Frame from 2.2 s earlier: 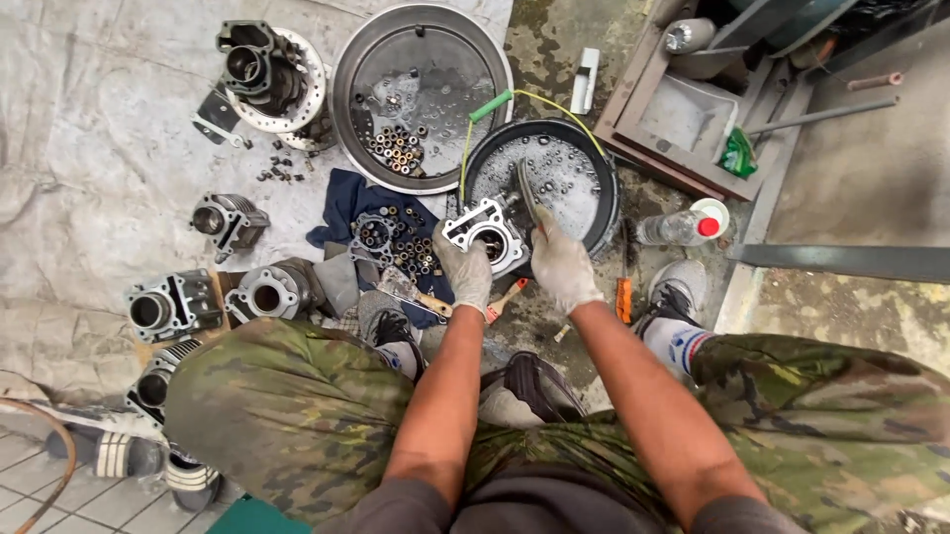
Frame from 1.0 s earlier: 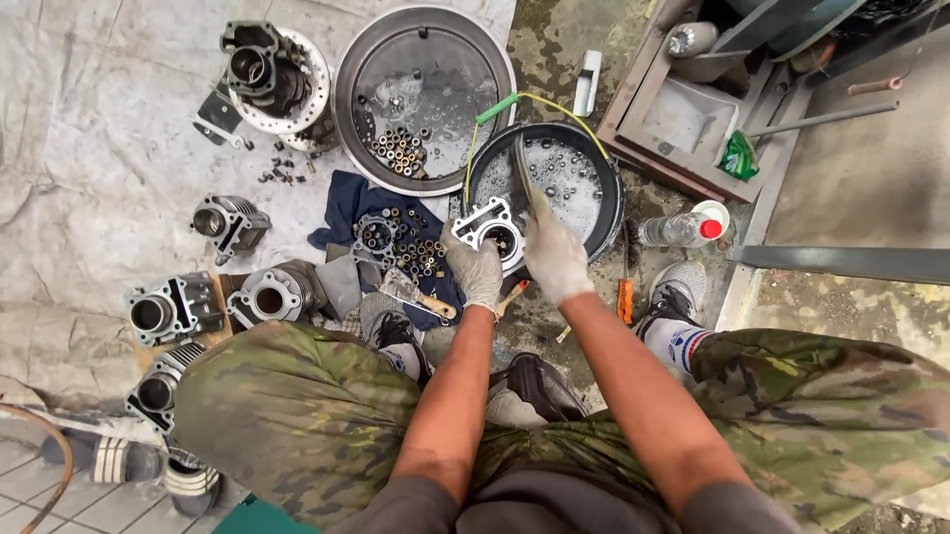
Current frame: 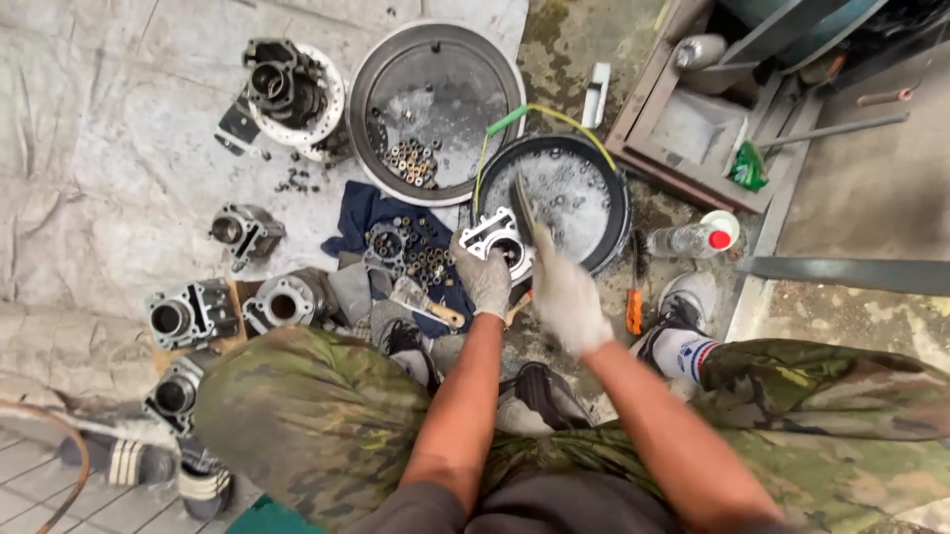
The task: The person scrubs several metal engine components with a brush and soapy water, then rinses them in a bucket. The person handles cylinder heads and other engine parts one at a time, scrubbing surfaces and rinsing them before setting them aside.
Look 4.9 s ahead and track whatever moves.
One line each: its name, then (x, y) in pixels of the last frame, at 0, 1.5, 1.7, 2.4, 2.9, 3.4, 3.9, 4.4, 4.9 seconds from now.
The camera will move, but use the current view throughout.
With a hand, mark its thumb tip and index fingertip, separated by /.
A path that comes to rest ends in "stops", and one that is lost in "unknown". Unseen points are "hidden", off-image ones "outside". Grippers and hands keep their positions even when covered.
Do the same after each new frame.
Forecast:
silver engine cylinder block: (497, 246) (497, 243) (496, 242) (499, 242) (498, 241) (505, 240) (534, 251) stops
wire brush with orange handle: (531, 225) (541, 217) (550, 271) (567, 253) (547, 221) (608, 237) (602, 250) (602, 262) (614, 268)
left hand: (495, 251)/(462, 230) (499, 250)/(463, 229) (495, 249)/(460, 229) (496, 249)/(462, 229) (496, 249)/(458, 231) (506, 246)/(462, 227) (538, 277)/(511, 232) (540, 288)/(506, 228) (536, 287)/(512, 242)
right hand: (538, 257)/(538, 220) (538, 277)/(540, 237) (552, 318)/(553, 270) (567, 267)/(559, 253) (548, 211)/(543, 214) (614, 257)/(615, 244) (593, 283)/(603, 261) (599, 311)/(600, 267) (612, 307)/(614, 269)

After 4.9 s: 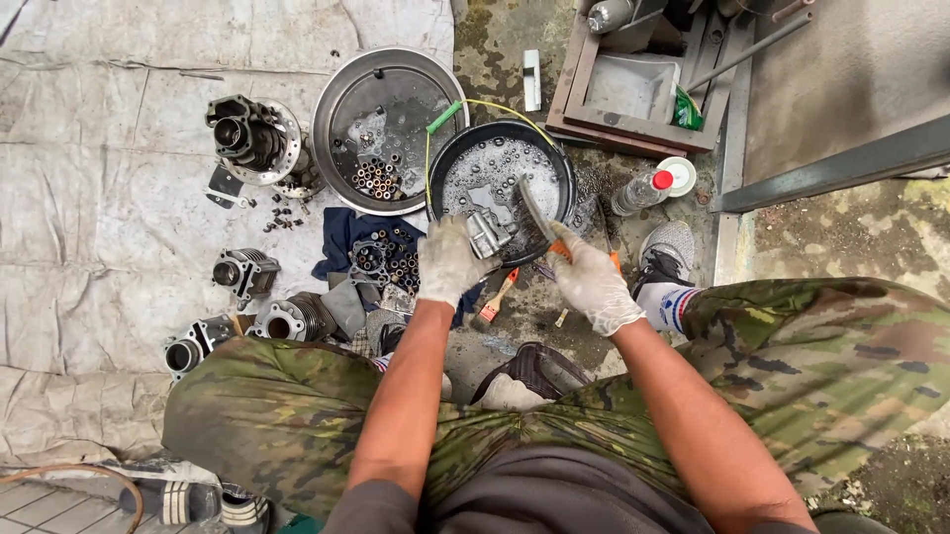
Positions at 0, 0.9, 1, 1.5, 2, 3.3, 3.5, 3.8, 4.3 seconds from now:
wire brush with orange handle: (542, 224) (491, 213) (498, 241) (494, 215) (493, 220) (493, 219) (489, 186) (495, 186) (495, 217)
right hand: (545, 260)/(545, 227) (515, 270)/(512, 227) (519, 288)/(513, 244) (520, 266)/(517, 227) (516, 277)/(508, 229) (515, 275)/(508, 227) (509, 255)/(502, 212) (516, 258)/(510, 213) (514, 273)/(511, 227)

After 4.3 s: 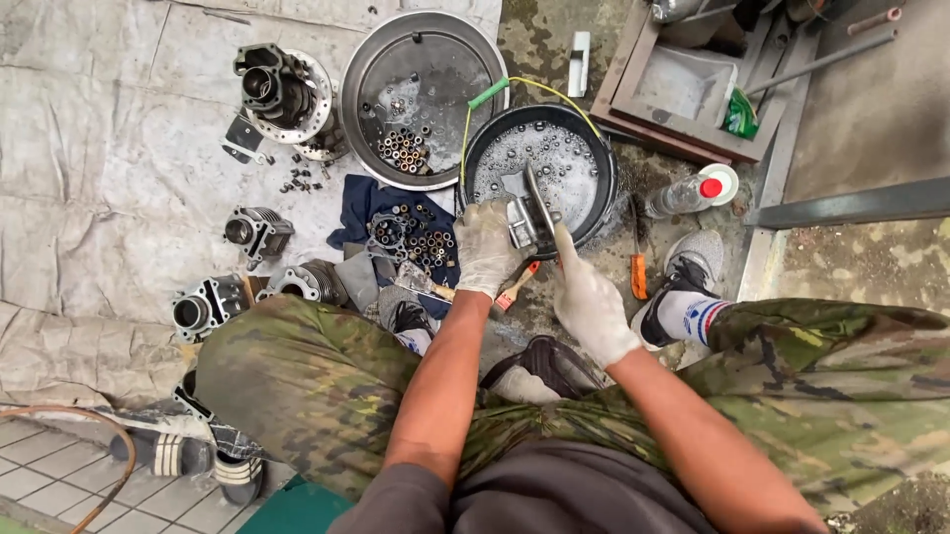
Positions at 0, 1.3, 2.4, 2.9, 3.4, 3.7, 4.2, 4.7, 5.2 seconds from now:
wire brush with orange handle: (543, 209) (536, 198) (538, 217) (594, 205) (576, 248) (578, 244) (584, 242) (575, 231) (568, 247)
right hand: (557, 270)/(558, 221) (550, 264)/(552, 213) (553, 275)/(552, 226) (594, 253)/(597, 212) (612, 296)/(604, 259) (591, 270)/(589, 246) (606, 257)/(601, 255) (599, 264)/(589, 244) (597, 283)/(581, 246)

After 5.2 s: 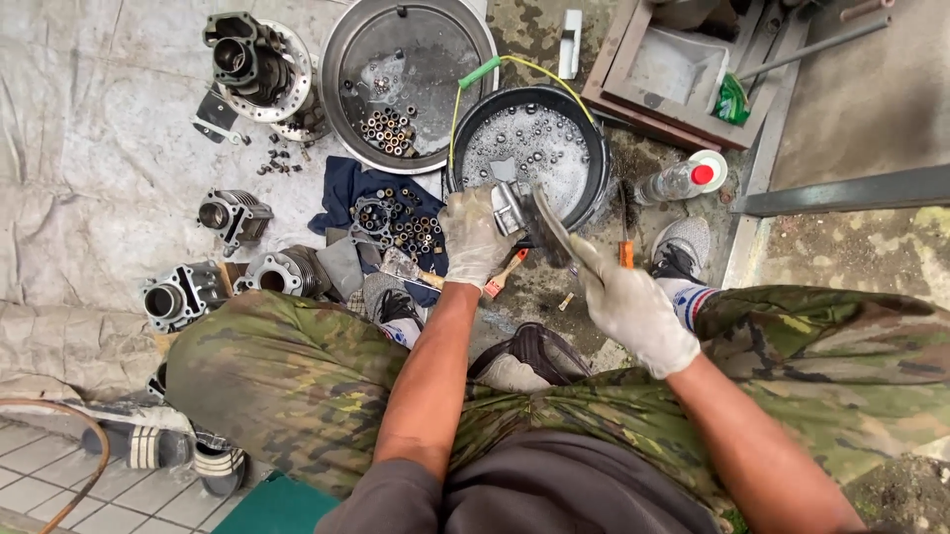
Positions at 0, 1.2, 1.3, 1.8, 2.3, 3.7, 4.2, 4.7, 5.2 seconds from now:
wire brush with orange handle: (558, 231) (552, 209) (560, 236) (539, 200) (568, 232) (560, 204) (569, 230) (552, 199) (557, 225)
right hand: (588, 269)/(570, 231) (573, 252)/(562, 221) (586, 270)/(569, 233) (565, 249)/(553, 218) (589, 261)/(575, 231) (589, 252)/(579, 225) (592, 253)/(581, 221) (576, 229)/(564, 198) (586, 248)/(571, 212)

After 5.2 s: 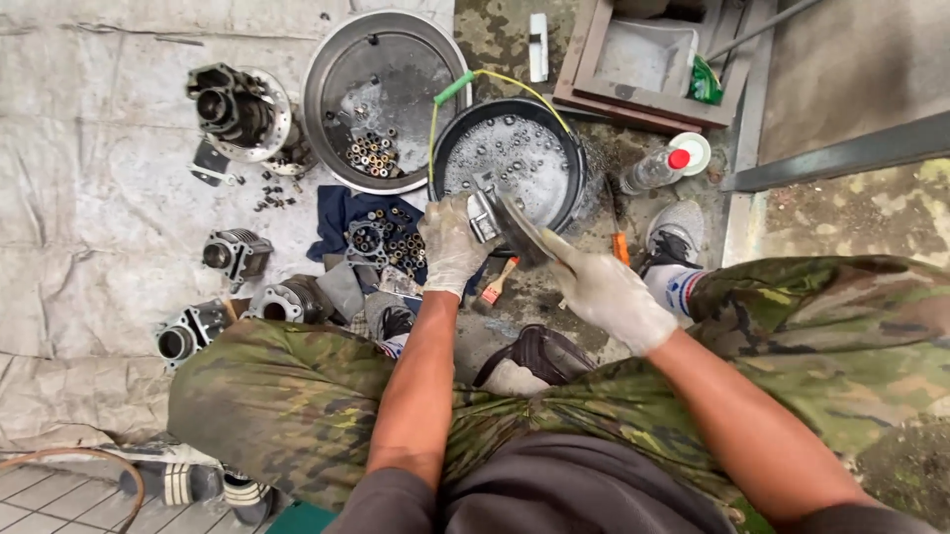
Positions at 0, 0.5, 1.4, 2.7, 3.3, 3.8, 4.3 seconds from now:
silver engine cylinder block: (482, 217) (488, 190) (514, 185) (501, 180) (504, 209) (516, 210) (505, 235)
wire brush with orange handle: (527, 231) (611, 161) (641, 127) (571, 132) (562, 192) (577, 167) (573, 177)
left hand: (498, 242)/(466, 198) (501, 220)/(470, 181) (518, 213)/(495, 175) (512, 204)/(477, 178) (515, 238)/(488, 202) (514, 190)/(489, 196) (494, 219)/(476, 227)
right hand: (557, 251)/(540, 217) (645, 211)/(632, 165) (671, 193)/(670, 138) (596, 179)/(590, 146) (585, 228)/(579, 200) (599, 209)/(589, 179) (599, 216)/(587, 185)

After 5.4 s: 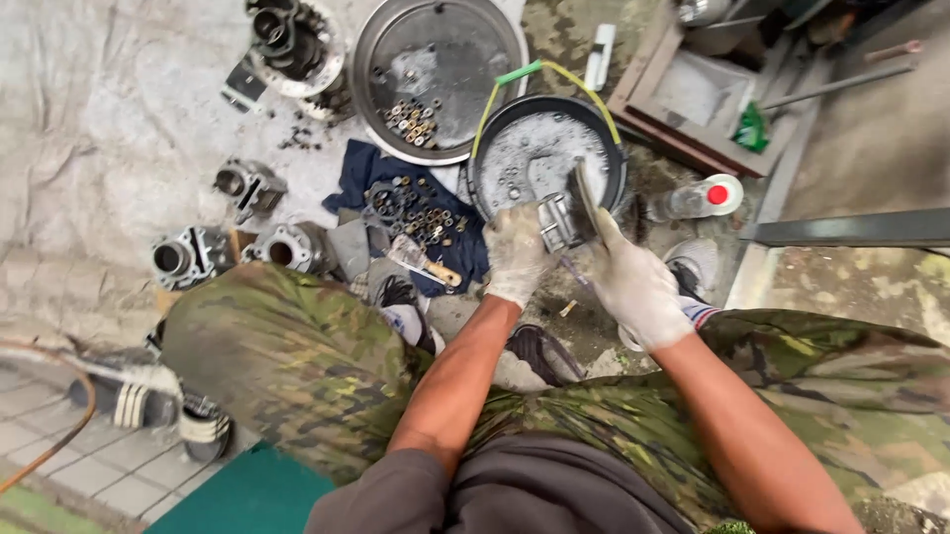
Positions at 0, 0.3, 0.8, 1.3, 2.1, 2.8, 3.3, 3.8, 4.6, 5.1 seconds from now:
silver engine cylinder block: (554, 223) (563, 229) (562, 227) (546, 221) (525, 236) (535, 234) (538, 231) (540, 234) (544, 228) (544, 227)
wire brush with orange handle: (591, 208) (599, 207) (603, 217) (605, 185) (584, 230) (574, 216) (563, 189) (571, 207) (616, 172) (576, 209)
left hand: (558, 256)/(535, 212) (558, 265)/(548, 216) (544, 246)/(550, 213) (545, 245)/(529, 207) (533, 265)/(508, 219) (539, 263)/(522, 211) stops
right hand: (595, 249)/(598, 211) (601, 241)/(601, 214) (597, 240)/(600, 221) (603, 224)/(605, 198) (596, 267)/(593, 232) (590, 256)/(581, 233) (577, 249)/(575, 212) (588, 256)/(582, 219) (618, 218)/(617, 191) (579, 259)/(596, 236)

